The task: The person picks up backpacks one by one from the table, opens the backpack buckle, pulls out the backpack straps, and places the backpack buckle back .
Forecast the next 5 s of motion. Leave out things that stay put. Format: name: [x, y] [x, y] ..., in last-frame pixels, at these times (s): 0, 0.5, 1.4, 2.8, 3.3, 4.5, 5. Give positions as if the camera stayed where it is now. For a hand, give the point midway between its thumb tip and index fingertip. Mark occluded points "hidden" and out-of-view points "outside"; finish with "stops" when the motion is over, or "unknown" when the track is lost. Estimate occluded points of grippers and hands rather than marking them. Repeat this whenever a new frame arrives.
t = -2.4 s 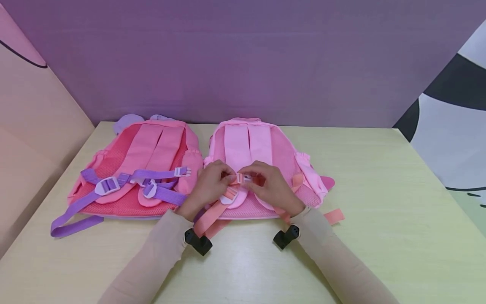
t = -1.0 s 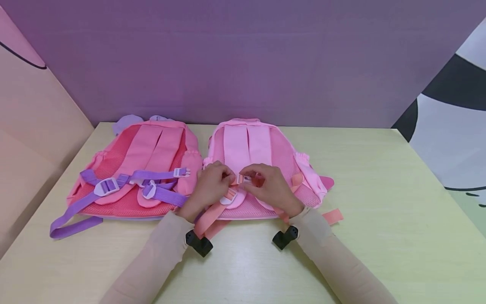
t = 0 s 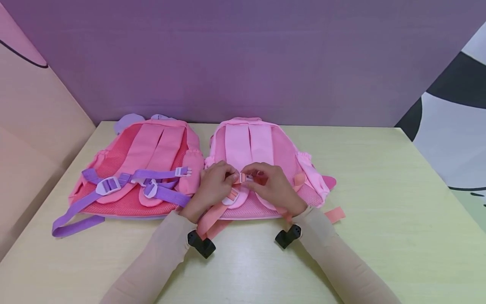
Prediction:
right hand: [251, 178] [250, 179] [253, 176] [256, 181] stops

